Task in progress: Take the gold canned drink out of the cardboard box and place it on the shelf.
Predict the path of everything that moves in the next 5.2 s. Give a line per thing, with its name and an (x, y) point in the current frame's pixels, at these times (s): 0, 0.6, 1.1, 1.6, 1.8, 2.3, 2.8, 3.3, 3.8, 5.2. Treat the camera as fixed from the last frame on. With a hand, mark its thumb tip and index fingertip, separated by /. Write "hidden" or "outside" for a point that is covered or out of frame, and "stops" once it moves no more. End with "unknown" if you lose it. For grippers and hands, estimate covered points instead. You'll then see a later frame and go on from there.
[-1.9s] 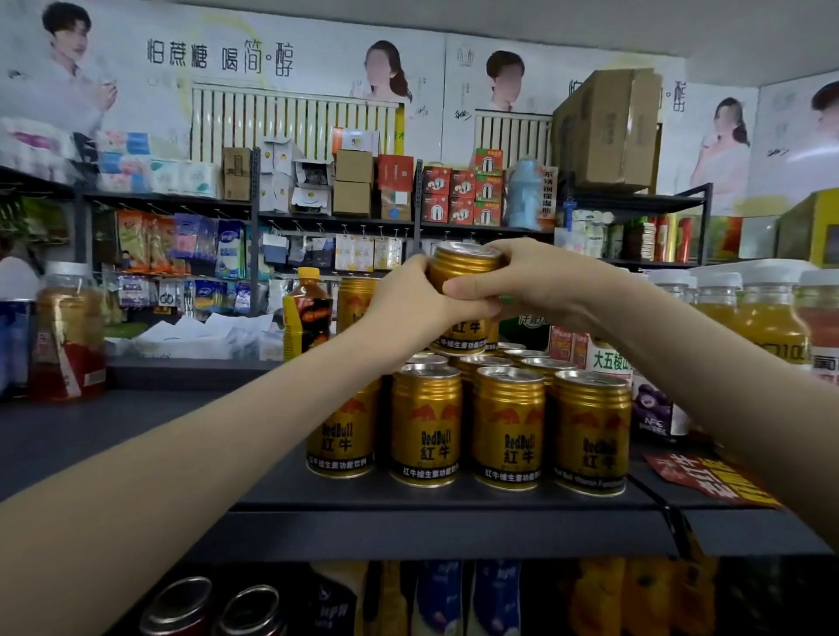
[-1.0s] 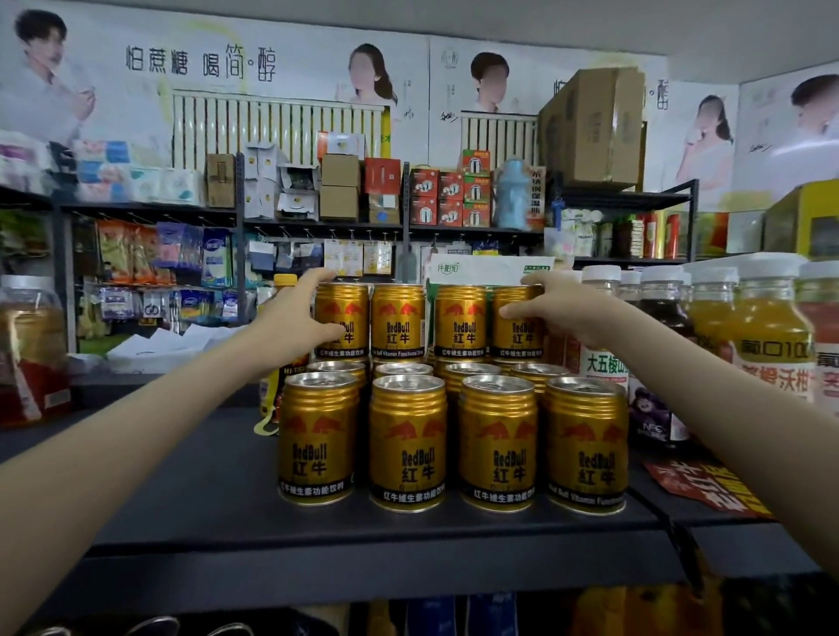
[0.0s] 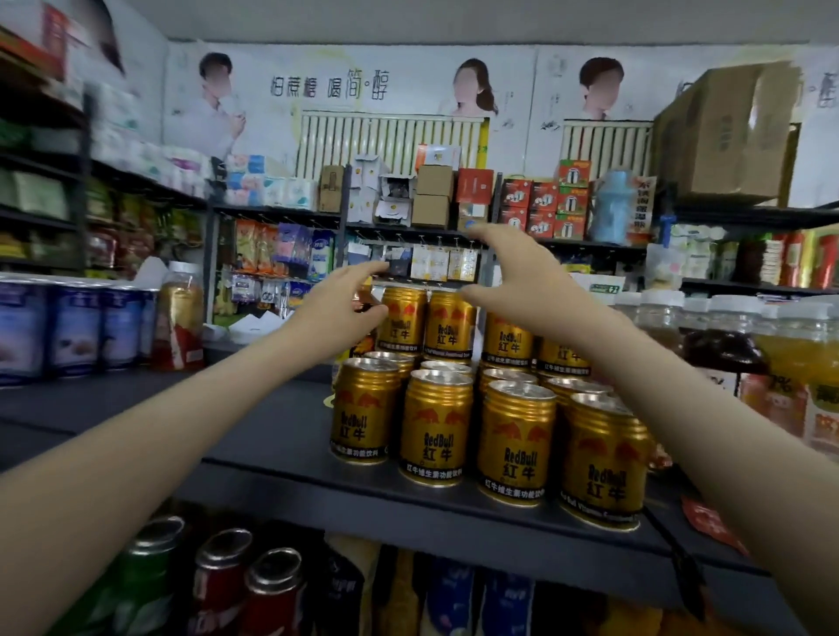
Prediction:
left hand: (389, 300)/(390, 252) outside unknown
right hand: (459, 283)/(458, 221) outside unknown

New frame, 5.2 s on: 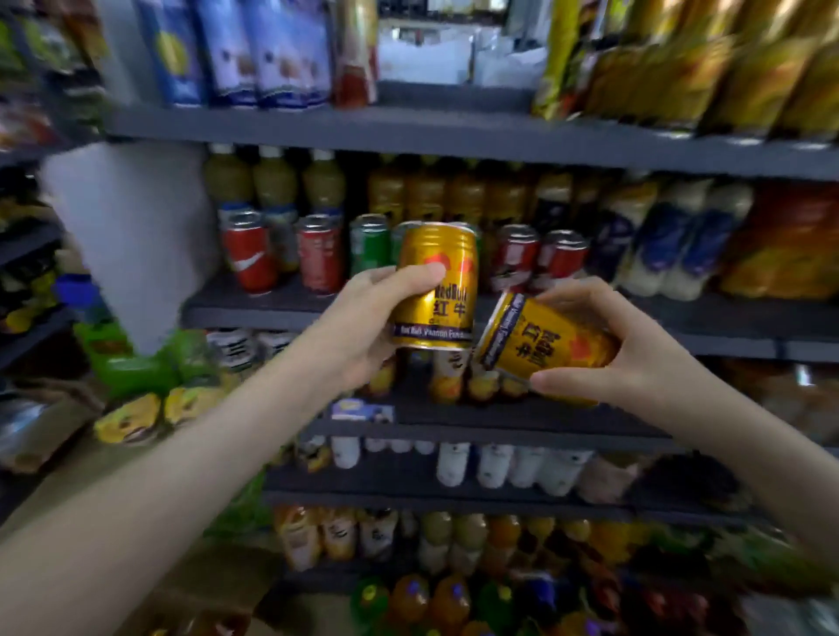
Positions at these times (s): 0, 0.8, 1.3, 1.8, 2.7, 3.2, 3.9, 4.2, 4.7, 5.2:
gold Red Bull can: (437, 285) (478, 56) (467, 72) (470, 89) outside (671, 5) (667, 7) (667, 7) (667, 7) hidden
gold Red Bull can: (544, 345) (607, 44) (562, 87) outside (735, 12) (744, 7) (741, 6) (741, 6) (741, 6) hidden
left hand: (445, 280)/(451, 284) (506, 28)/(482, 37) (491, 51)/(470, 48) (509, 61)/(452, 37) outside outside (697, 22)/outside (705, 10)/outside (525, 164)/(504, 120) outside
right hand: (537, 386)/(533, 302) (600, 26)/outside (565, 81)/(533, 23) outside outside outside (749, 40)/outside outside (578, 95)/(561, 27) outside/(69, 623)

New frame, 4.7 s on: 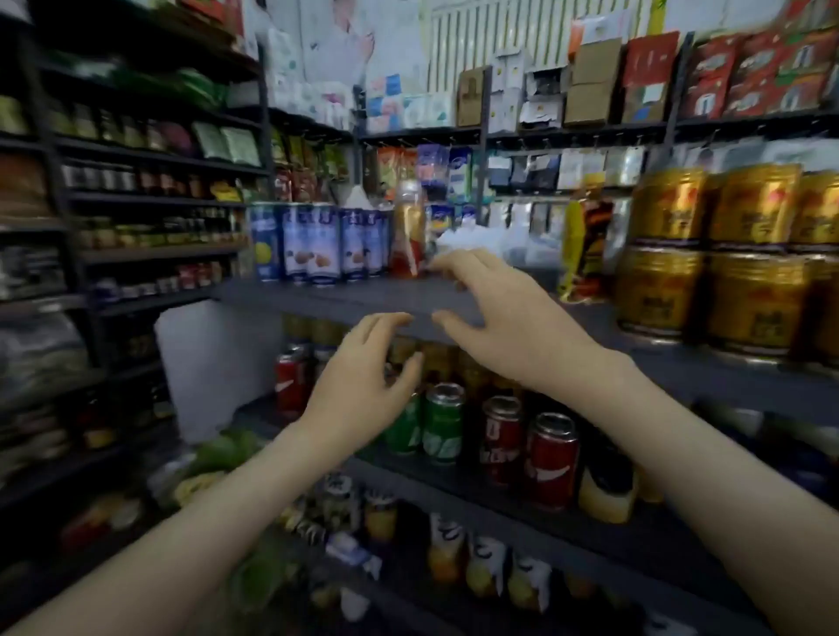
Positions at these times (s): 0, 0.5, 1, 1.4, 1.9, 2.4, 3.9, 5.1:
gold Red Bull can: hidden hidden outside outside outside outside outside (358, 422)
gold Red Bull can: hidden hidden outside outside outside outside (31, 512) (425, 560)
left hand: (422, 352)/(416, 313) outside outside outside outside outside outside (396, 372)/(451, 395)
right hand: (433, 307)/(424, 257) outside outside outside outside outside (23, 513)/(46, 514) (288, 605)/(458, 474)

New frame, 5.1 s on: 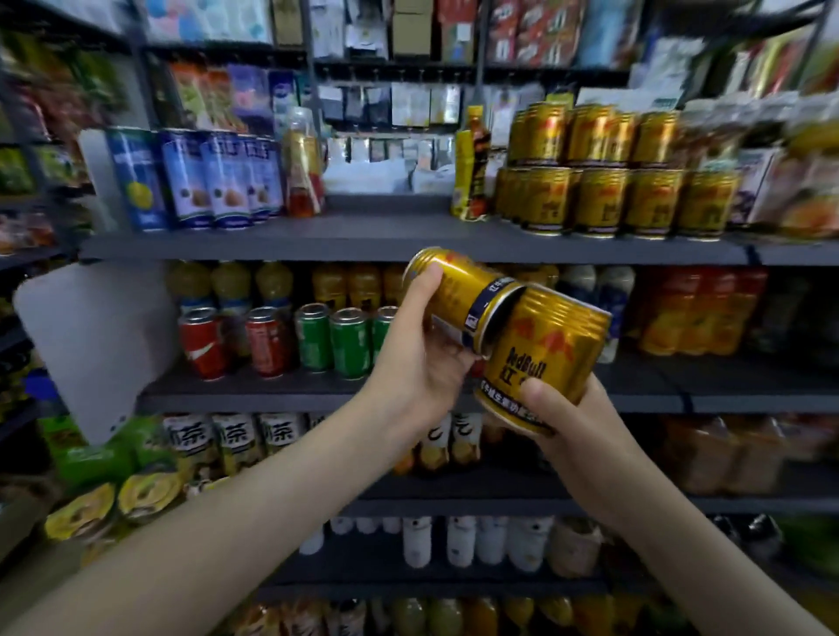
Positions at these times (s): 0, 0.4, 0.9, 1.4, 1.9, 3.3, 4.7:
gold Red Bull can: (461, 299) (577, 233) (760, 214) (765, 133) (601, 97) (724, 110) (691, 138)
gold Red Bull can: (544, 359) (679, 279) outside outside (669, 116) hidden (641, 138)
left hand: (449, 269)/(468, 287) (580, 203)/(573, 223) (747, 194)/(704, 192) (755, 128)/(699, 102) (615, 81)/(572, 81) (727, 109)/(705, 91) (562, 151)/(559, 90)
right hand: (512, 390)/(503, 331) (656, 301)/(612, 275) outside/(820, 224) outside/(813, 95) (658, 133)/(659, 96) (709, 133)/(689, 90) (663, 171)/(700, 105)

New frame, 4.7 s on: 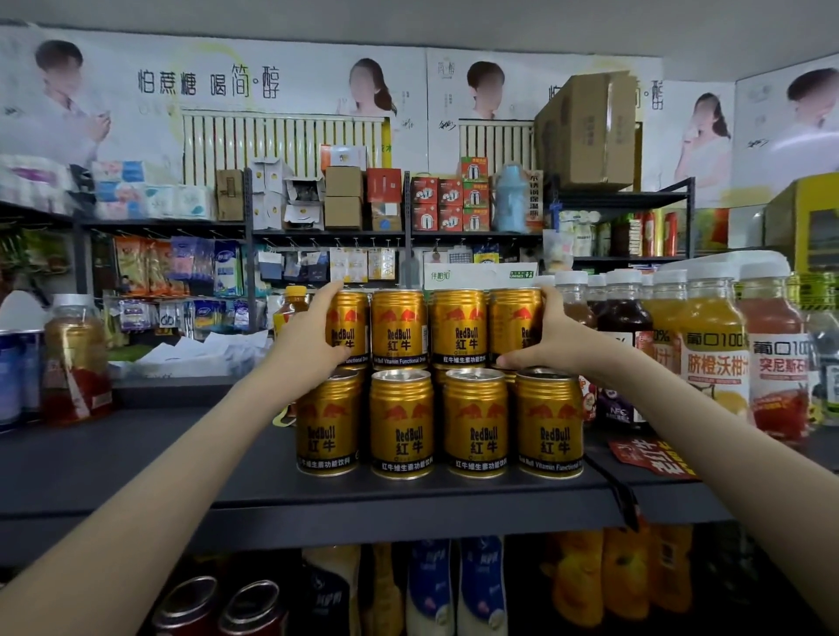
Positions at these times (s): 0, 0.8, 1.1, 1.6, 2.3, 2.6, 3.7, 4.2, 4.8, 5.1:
left hand: (354, 346)/(344, 275) (273, 602)/(278, 526) outside unknown
right hand: (497, 365)/(533, 283) (359, 565)/(358, 510) outside unknown

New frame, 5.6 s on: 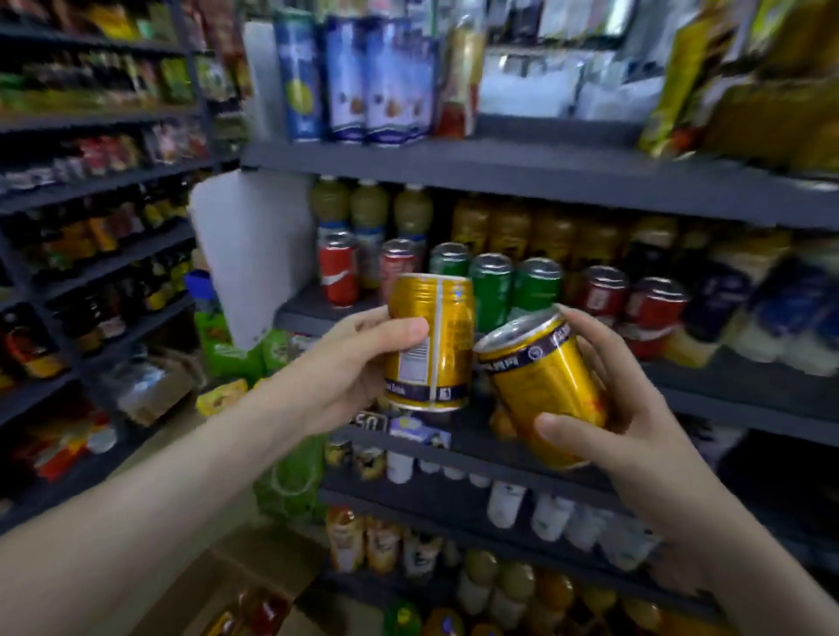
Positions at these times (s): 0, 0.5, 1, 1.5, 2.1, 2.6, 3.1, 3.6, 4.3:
gold Red Bull can: (429, 341) (615, 156) (546, 72) (535, 115) (537, 124) (544, 119) outside outside outside
gold Red Bull can: (544, 388) (792, 184) (668, 89) (618, 110) (599, 123) (604, 122) outside outside outside
left hand: (441, 348)/(456, 329) (639, 144)/(633, 146) (588, 53)/(560, 41) (580, 98)/(532, 82) (550, 119)/(537, 89) (576, 116)/(548, 94) outside outside outside
right hand: (539, 428)/(564, 305) (757, 217)/(795, 109) (657, 100)/(661, 35) (608, 115)/(649, 11) (602, 110)/(619, 52) (571, 134)/(610, 95) outside outside outside

